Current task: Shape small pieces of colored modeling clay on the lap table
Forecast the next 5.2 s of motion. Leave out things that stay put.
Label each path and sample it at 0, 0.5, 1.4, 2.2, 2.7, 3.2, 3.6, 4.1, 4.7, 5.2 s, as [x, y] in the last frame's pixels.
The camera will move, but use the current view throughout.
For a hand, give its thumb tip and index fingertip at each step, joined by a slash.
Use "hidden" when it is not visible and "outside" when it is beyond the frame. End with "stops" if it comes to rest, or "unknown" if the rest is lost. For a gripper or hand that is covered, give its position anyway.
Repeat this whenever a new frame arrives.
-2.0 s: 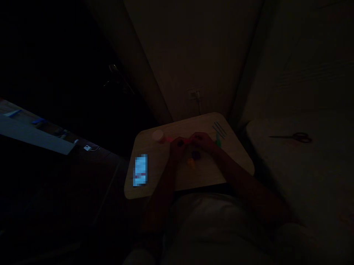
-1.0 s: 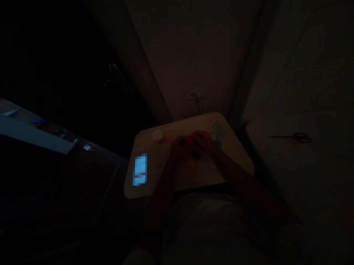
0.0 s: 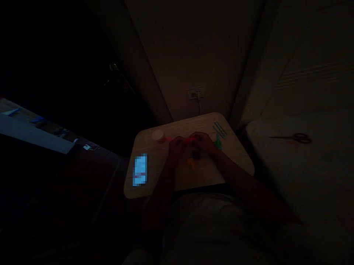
left hand: [186, 138]/[185, 144] [192, 140]/[190, 138] [190, 142]/[186, 145] [193, 145]/[192, 138] [190, 142]/[186, 145] [192, 144]/[190, 139] [188, 143]/[185, 144] [187, 140]/[184, 139] [188, 140]/[187, 139] [189, 143]/[186, 141]
right hand: [190, 141]/[190, 140] [190, 139]/[191, 137] [188, 142]/[190, 143] [191, 139]/[193, 144] [187, 143]/[191, 148] [190, 139]/[194, 145] [190, 140]/[191, 141] [190, 142]/[191, 139] [189, 142]/[190, 141] [191, 139]/[190, 137]

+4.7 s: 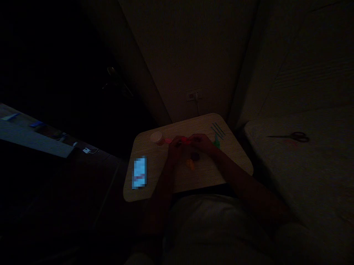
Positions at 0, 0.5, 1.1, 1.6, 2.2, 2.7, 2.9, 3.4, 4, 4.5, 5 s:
left hand: [187, 142]/[186, 141] [188, 144]/[185, 143] [189, 147]/[184, 140] [187, 147]/[182, 147] [189, 142]/[186, 139] [189, 144]/[186, 142] [190, 144]/[188, 143] [189, 143]/[188, 143] [189, 143]/[188, 144] stops
right hand: [188, 144]/[189, 142] [190, 141]/[189, 139] [186, 149]/[185, 140] [186, 151]/[185, 145] [188, 141]/[189, 138] [187, 143]/[186, 139] [188, 141]/[187, 142] stops

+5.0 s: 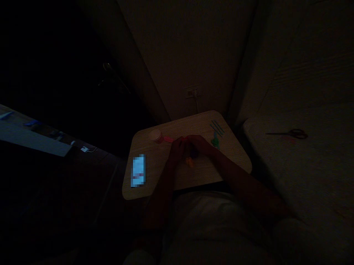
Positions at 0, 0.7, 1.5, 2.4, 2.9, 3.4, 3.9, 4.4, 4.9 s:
left hand: [187, 138]/[188, 144] [183, 137]/[185, 143] [181, 137]/[186, 138] [185, 137]/[186, 135] [187, 140]/[185, 140] [184, 137]/[183, 136] [185, 137]/[186, 136] [187, 139]/[187, 140] [188, 140]/[189, 140]
right hand: [188, 137]/[186, 144] [189, 135]/[190, 142] [185, 142]/[187, 144] [186, 139]/[189, 138] [187, 140]/[189, 138] [189, 136]/[189, 134] [187, 141]/[190, 137] [186, 142]/[189, 138] [187, 137]/[185, 138]

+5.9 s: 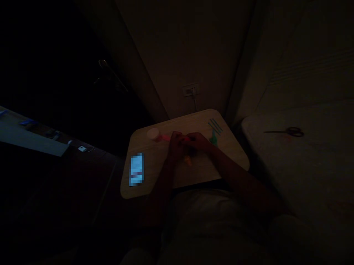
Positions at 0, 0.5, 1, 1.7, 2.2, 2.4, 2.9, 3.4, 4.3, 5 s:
right hand: [183, 142]/[185, 143] [185, 139]/[183, 141] [187, 136]/[186, 139] [186, 138]/[184, 142] stops

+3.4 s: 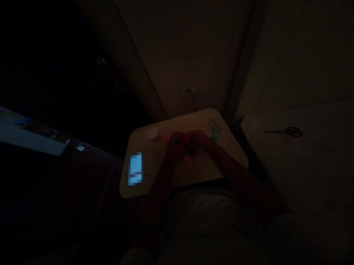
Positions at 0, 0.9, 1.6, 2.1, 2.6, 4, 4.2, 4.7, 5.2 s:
red clay piece: [186, 138] [186, 137] [182, 136] [174, 137] hidden hidden [180, 140] stops
dark purple clay piece: [191, 152] [191, 152] [191, 152] [191, 152] [191, 152] [174, 137] stops
left hand: [189, 142]/[186, 136] [188, 140]/[187, 137] [186, 137]/[185, 135] [180, 135]/[176, 136] [168, 132]/[173, 144] [181, 136]/[177, 136] [175, 135]/[174, 135] [156, 131]/[165, 144] [172, 133]/[173, 129]
right hand: [185, 138]/[184, 140] [185, 139]/[183, 140] [183, 137]/[181, 140] [190, 128]/[187, 130] [189, 129]/[187, 132] [189, 129]/[190, 130] [189, 129]/[190, 131] stops

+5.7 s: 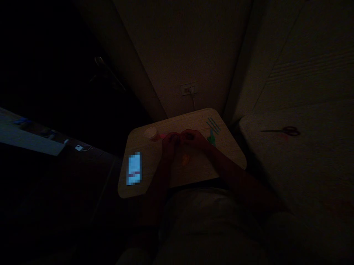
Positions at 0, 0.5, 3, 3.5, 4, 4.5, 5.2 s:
right hand: [181, 142]/[181, 137] [184, 136]/[184, 139] [181, 140]/[183, 144] [181, 139]/[186, 145] [182, 137]/[187, 144] [184, 133]/[186, 140] [185, 131]/[187, 139]

